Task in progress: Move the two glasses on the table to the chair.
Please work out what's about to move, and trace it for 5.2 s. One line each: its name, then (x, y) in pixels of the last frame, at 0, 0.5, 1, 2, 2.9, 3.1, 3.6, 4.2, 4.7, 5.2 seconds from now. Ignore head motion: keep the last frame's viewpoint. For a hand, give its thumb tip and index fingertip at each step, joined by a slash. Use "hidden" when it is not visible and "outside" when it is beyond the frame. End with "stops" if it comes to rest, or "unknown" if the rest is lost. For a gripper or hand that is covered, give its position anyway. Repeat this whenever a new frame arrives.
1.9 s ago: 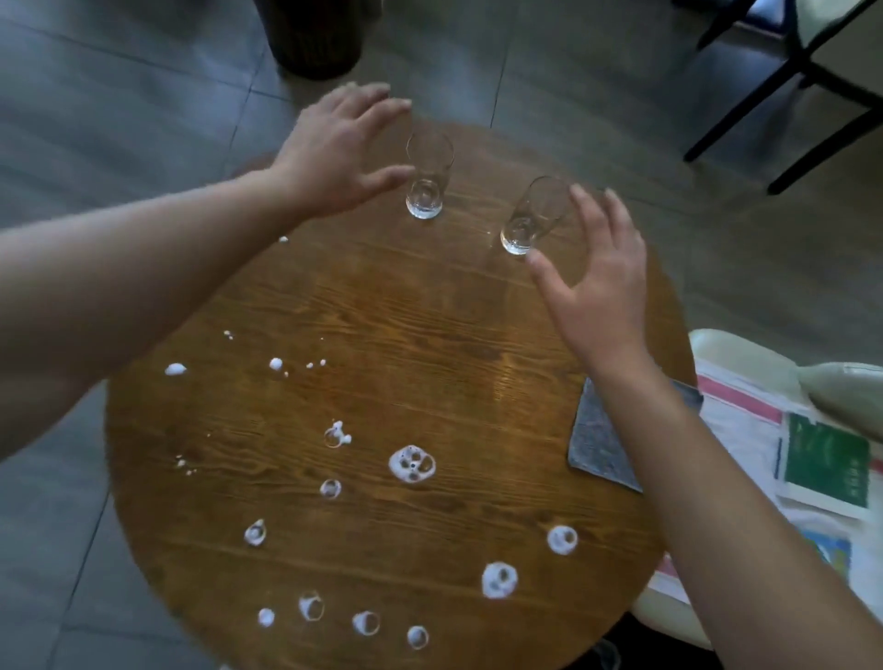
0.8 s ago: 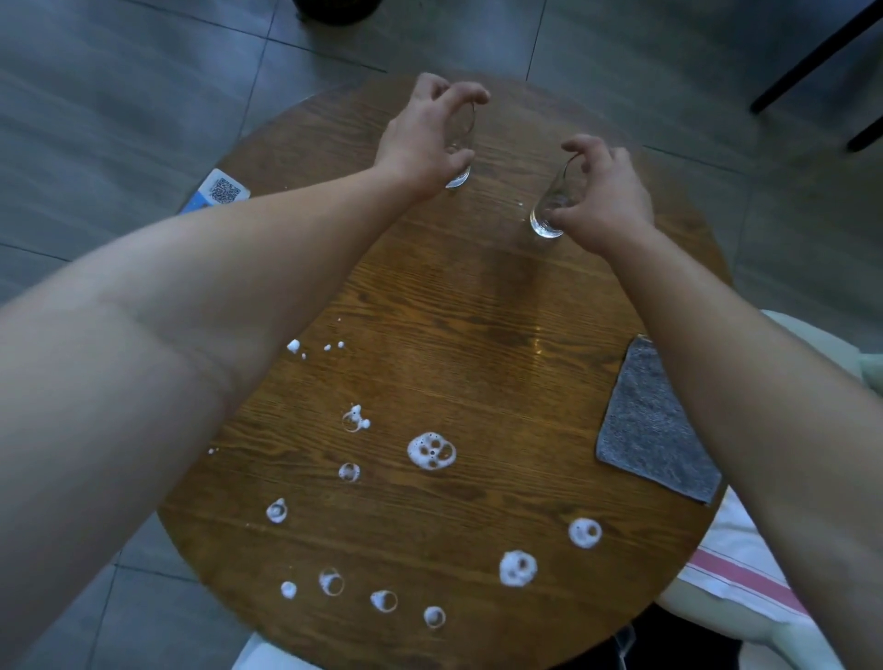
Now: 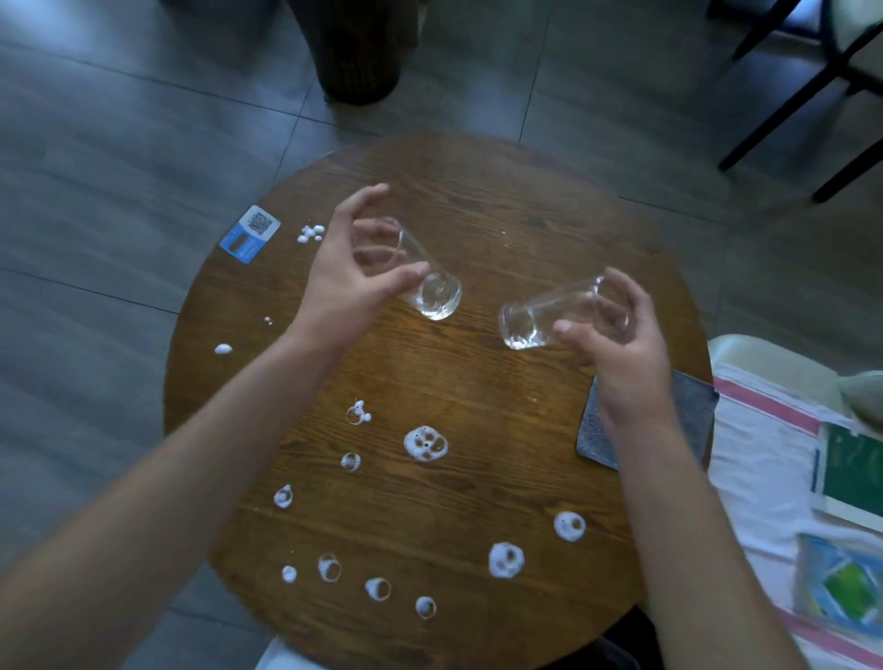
clear drinking glass: (411, 272) (351, 532) outside hidden outside outside outside outside outside outside
clear drinking glass: (563, 315) outside hidden hidden outside outside outside outside outside outside
left hand: (429, 269)/(391, 189) (341, 525)/(316, 440) unknown
right hand: (553, 330)/(603, 272) (636, 568)/(645, 486) unknown

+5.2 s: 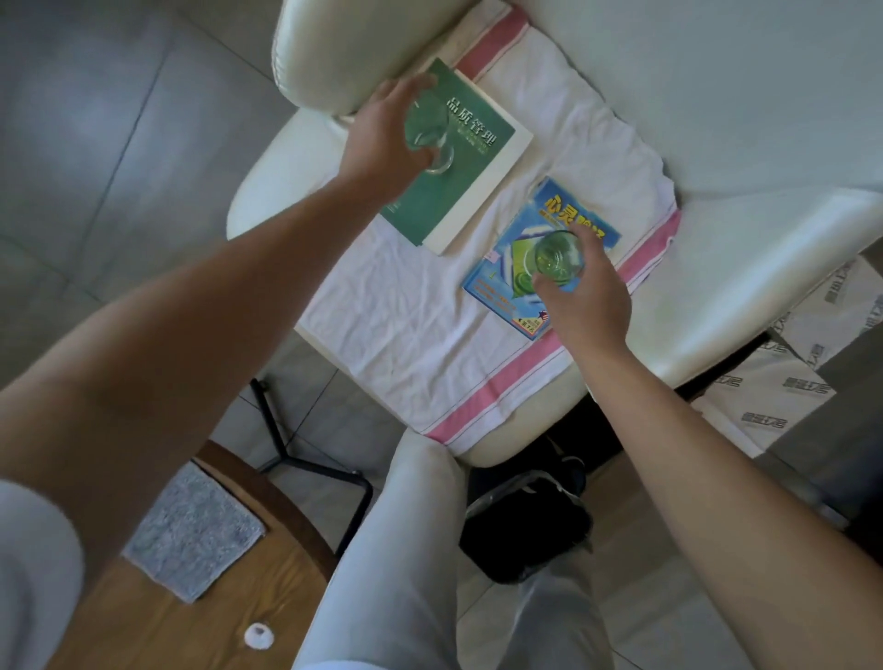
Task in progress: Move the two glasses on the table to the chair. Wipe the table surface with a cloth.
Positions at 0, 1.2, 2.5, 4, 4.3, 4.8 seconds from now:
left hand: (431, 155)/(427, 86) (423, 228)/(399, 135) unknown
right hand: (535, 276)/(567, 225) (670, 320)/(695, 268) unknown

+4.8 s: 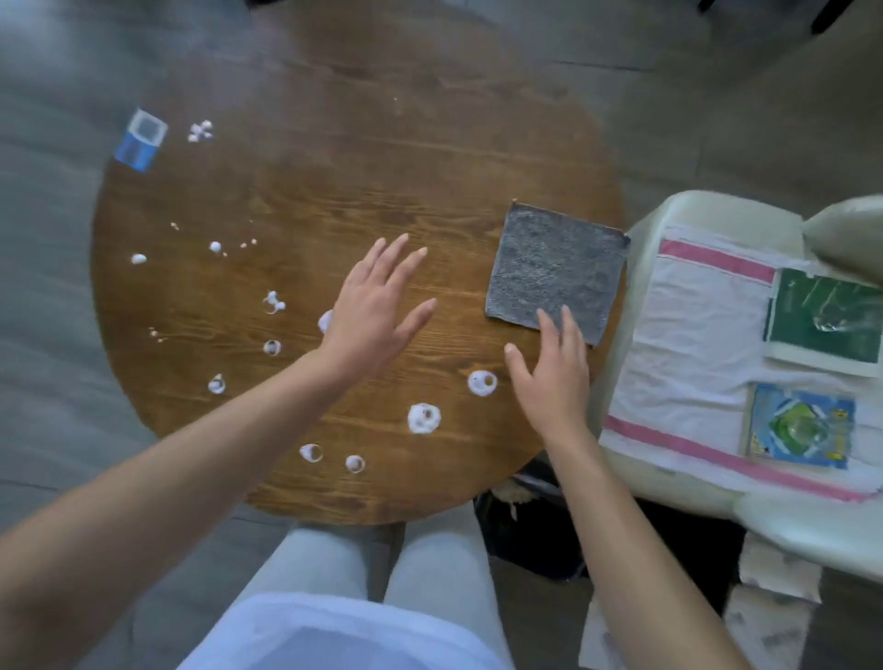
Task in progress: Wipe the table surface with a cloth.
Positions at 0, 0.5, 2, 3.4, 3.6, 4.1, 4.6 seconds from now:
gray cleaning cloth: (556, 271) (556, 269) (429, 408) (445, 476) (466, 452) (488, 438) (525, 420)
left hand: (433, 301)/(419, 253) (516, 261)/(497, 227) (389, 377)/(396, 368) (440, 472)/(424, 493) (448, 458)/(451, 454) (490, 490)/(503, 479) (475, 487)/(494, 484)
right hand: (512, 345)/(544, 313) (570, 298)/(606, 260) (423, 398)/(414, 377) (494, 455)/(495, 459) (506, 445)/(519, 437) (492, 435)/(459, 437) (557, 410)/(529, 399)

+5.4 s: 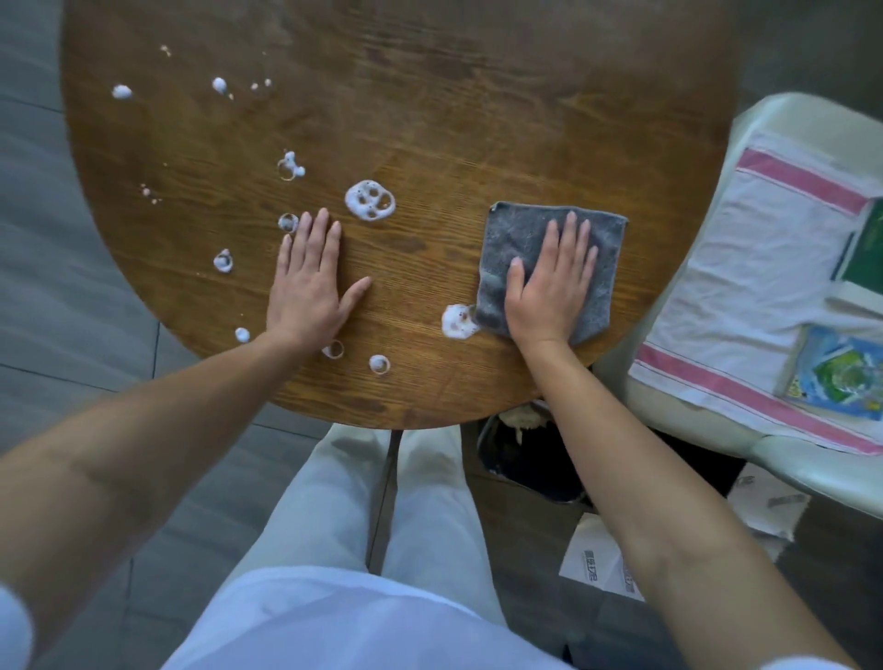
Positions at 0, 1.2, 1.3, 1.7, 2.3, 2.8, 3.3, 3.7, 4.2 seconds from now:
gray cleaning cloth: (549, 272) (504, 295) (512, 287) (408, 376) (411, 350) (414, 230) (376, 234) (340, 328) (292, 334)
left hand: (366, 275)/(329, 221) (347, 289)/(330, 225) (348, 288)/(330, 224) (349, 288)/(330, 224) (338, 285)/(328, 224) (190, 262)/(147, 227) (182, 262)/(148, 225) (178, 261)/(147, 224) (170, 253)/(134, 213)
right hand: (522, 260)/(560, 226) (471, 275)/(523, 244) (480, 264)/(531, 233) (377, 380)/(400, 336) (375, 353)/(403, 303) (380, 217)/(426, 178) (341, 226)/(374, 172) (309, 341)/(320, 283) (267, 342)/(270, 288)

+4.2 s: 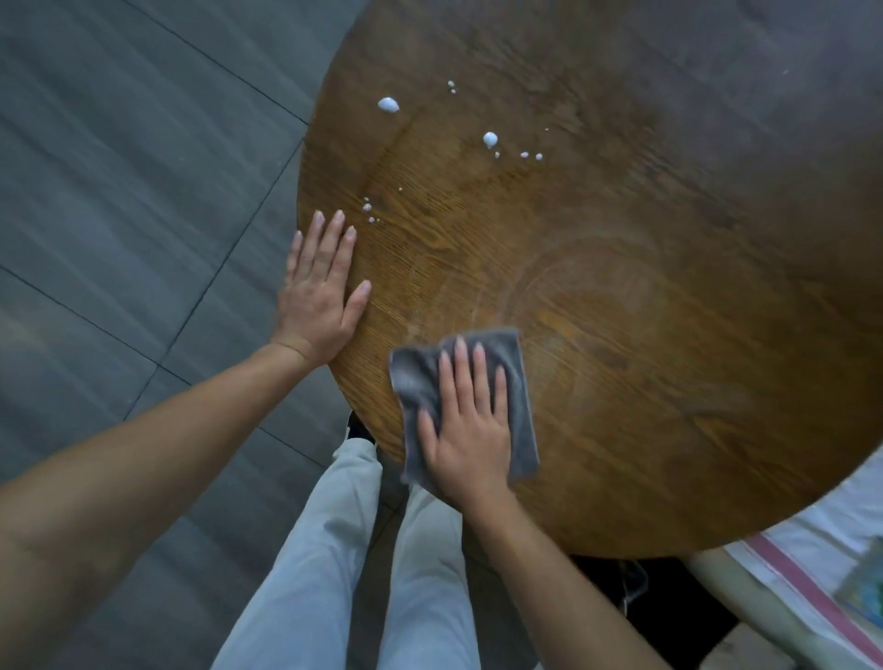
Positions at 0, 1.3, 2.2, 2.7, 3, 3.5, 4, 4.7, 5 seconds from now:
gray cleaning cloth: (462, 407) (503, 387) (520, 28) (506, 215) (525, 20) (472, 194) (417, 244) (412, 290) (514, 352)
left hand: (364, 277)/(344, 223) (357, 260)/(340, 208) (352, 151)/(336, 102) (318, 181)/(292, 142) (333, 188)/(309, 140) (330, 195)/(304, 147) (326, 197)/(301, 156) (327, 199)/(303, 157) (327, 195)/(301, 150)
right hand: (427, 404)/(456, 351) (465, 384)/(499, 329) (481, 22)/outside (466, 218)/(494, 162) outside (427, 189)/(447, 146) (374, 257)/(365, 209) (358, 299)/(377, 245) (469, 353)/(481, 302)

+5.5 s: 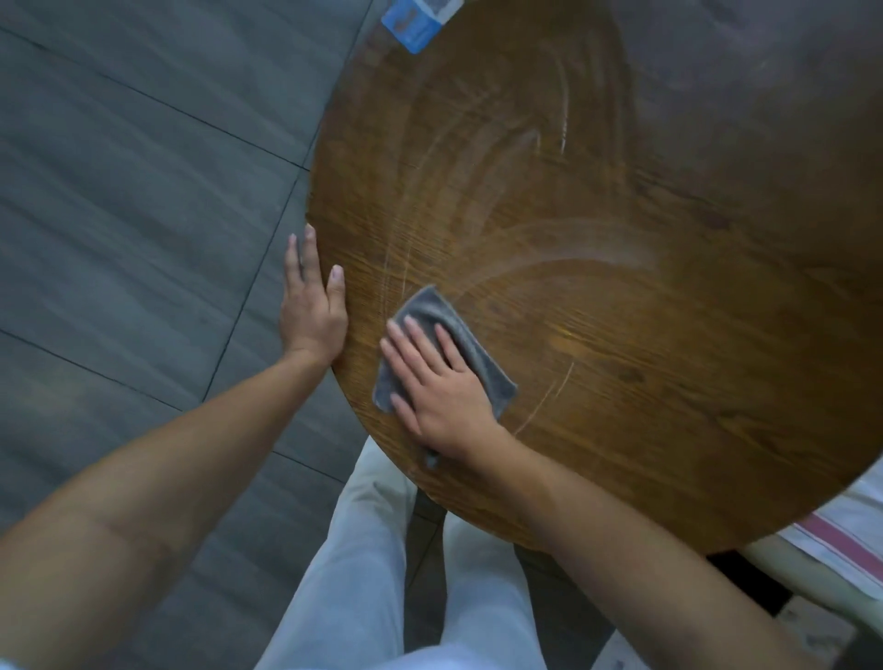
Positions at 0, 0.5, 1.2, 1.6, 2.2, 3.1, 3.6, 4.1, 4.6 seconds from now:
gray cleaning cloth: (441, 370) (425, 289) (431, 343) (604, 230) (638, 299) (565, 513) outside hidden outside
left hand: (334, 266)/(306, 230) (331, 266)/(307, 230) (325, 266)/(308, 230) (330, 265)/(305, 229) (334, 271)/(305, 238) (555, 504)/(560, 404) outside unknown
right hand: (394, 392)/(390, 338) (382, 297)/(388, 239) (387, 367)/(376, 320) (560, 212)/(600, 166) (596, 277)/(640, 241) (592, 493)/(592, 499) outside unknown

